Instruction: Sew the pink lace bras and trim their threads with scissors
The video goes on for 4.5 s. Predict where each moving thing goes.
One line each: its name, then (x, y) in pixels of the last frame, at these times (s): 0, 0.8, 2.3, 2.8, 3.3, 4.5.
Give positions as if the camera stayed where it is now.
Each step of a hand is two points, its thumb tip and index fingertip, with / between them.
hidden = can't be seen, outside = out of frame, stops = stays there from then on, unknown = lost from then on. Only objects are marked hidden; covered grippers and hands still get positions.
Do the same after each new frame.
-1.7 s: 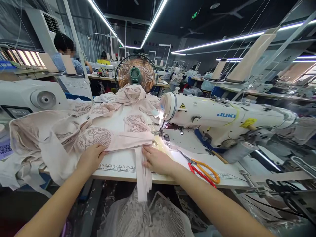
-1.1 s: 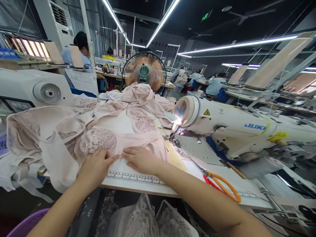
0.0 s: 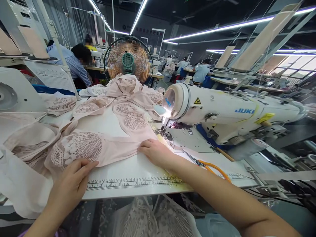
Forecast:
pink lace bra: (99, 149) (103, 153) (113, 160) (112, 160) (110, 161) (125, 153)
left hand: (88, 171)/(98, 163) (90, 179)/(99, 177) (83, 191)/(93, 180) (98, 190)/(104, 184) (96, 194)/(101, 186) (120, 175)/(126, 171)
right hand: (146, 152)/(140, 152) (147, 169)/(144, 169) (163, 191)/(156, 176) (163, 209)/(157, 205) (159, 213)/(152, 206) (215, 177)/(206, 168)

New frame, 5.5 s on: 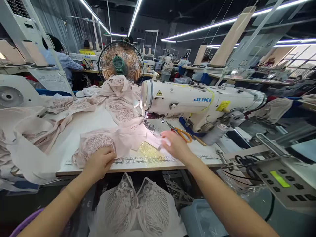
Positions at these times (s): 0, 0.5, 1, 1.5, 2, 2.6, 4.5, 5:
pink lace bra: (115, 142) (110, 138) (125, 140) (124, 140) (125, 141) (124, 141) (130, 140) (132, 139)
left hand: (114, 158)/(116, 161) (108, 155)/(111, 157) (115, 156)/(124, 156) stops
right hand: (163, 142)/(161, 140) (133, 138)/(129, 138) (162, 153)/(151, 149) (159, 148)/(149, 144) (159, 148)/(149, 144) (163, 154)/(154, 145) (169, 151)/(169, 150) (174, 145)/(174, 148)

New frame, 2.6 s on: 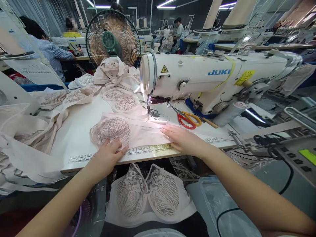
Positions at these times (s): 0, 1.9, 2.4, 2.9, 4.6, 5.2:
pink lace bra: (127, 132) (133, 130) (136, 129) (126, 143) (125, 166) (130, 171)
right hand: (171, 142)/(160, 133) (177, 138)/(177, 136) (183, 131)/(183, 134) (154, 189)/(145, 176) (168, 185)/(163, 181) (120, 143)/(113, 153)

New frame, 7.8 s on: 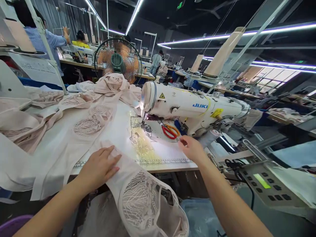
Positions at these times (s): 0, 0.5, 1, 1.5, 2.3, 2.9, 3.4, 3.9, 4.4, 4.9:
pink lace bra: (138, 194) (130, 183) (122, 182) (119, 179) (122, 179) (122, 179) (122, 179) (124, 180) (125, 181) (130, 190)
small gray metal tool: (179, 140) (130, 157) (108, 141) (108, 143) (109, 143) (108, 143) (108, 143) (113, 147) (120, 152) (127, 158)
left hand: (117, 166)/(120, 156) (107, 159)/(108, 149) (106, 160)/(110, 150) (106, 160)/(110, 150) (107, 159)/(110, 151) (106, 159)/(111, 150) (106, 158)/(111, 150) (107, 159)/(110, 149) (107, 158)/(110, 148) (109, 162)/(113, 152)
right hand: (178, 143)/(177, 144) (131, 160)/(134, 163) (110, 143)/(110, 145) (110, 146)/(110, 147) (112, 148)/(111, 147) (111, 147)/(110, 147) (111, 147)/(110, 147) (118, 149)/(116, 150) (123, 153)/(120, 155) (129, 160)/(128, 164)

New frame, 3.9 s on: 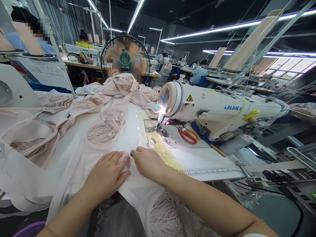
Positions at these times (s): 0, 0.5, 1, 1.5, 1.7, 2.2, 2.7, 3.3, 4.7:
pink lace bra: (148, 197) (149, 199) (156, 210) (158, 212) (158, 214) (161, 214) (163, 213) (159, 215) (160, 213)
small gray metal tool: (132, 157) (140, 163) (149, 170) (128, 158) hidden hidden hidden (147, 167) (138, 163)
left hand: (126, 171)/(128, 159) (126, 170)/(128, 158) (129, 176)/(131, 162) (129, 187)/(136, 169) (128, 188)/(137, 167) (129, 187)/(137, 166) (128, 186)/(134, 167) (137, 191)/(142, 170) (133, 197)/(143, 172)
right hand: (137, 160)/(134, 159) (143, 164)/(139, 166) (151, 173)/(151, 177) (134, 164)/(132, 162) (136, 165)/(134, 163) (147, 168)/(143, 167) (160, 176)/(156, 176) (152, 170)/(150, 171) (144, 168)/(142, 168)

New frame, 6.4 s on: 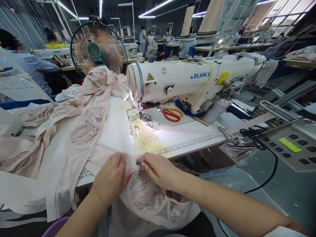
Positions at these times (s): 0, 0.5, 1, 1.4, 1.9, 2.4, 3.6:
small gray metal tool: (139, 163) (125, 152) (127, 152) (129, 153) (132, 154) (135, 156) (141, 163)
left hand: (129, 171)/(126, 159) (129, 179)/(134, 160) (131, 180)/(135, 160) (130, 180)/(134, 159) (133, 179)/(137, 160) (130, 174)/(136, 161) (126, 165)/(129, 153)
right hand: (143, 164)/(143, 168) (130, 155)/(130, 156) (144, 160)/(142, 161) (137, 157)/(135, 158) (145, 159)/(142, 161) (142, 159)/(141, 161) (144, 162)/(141, 163)

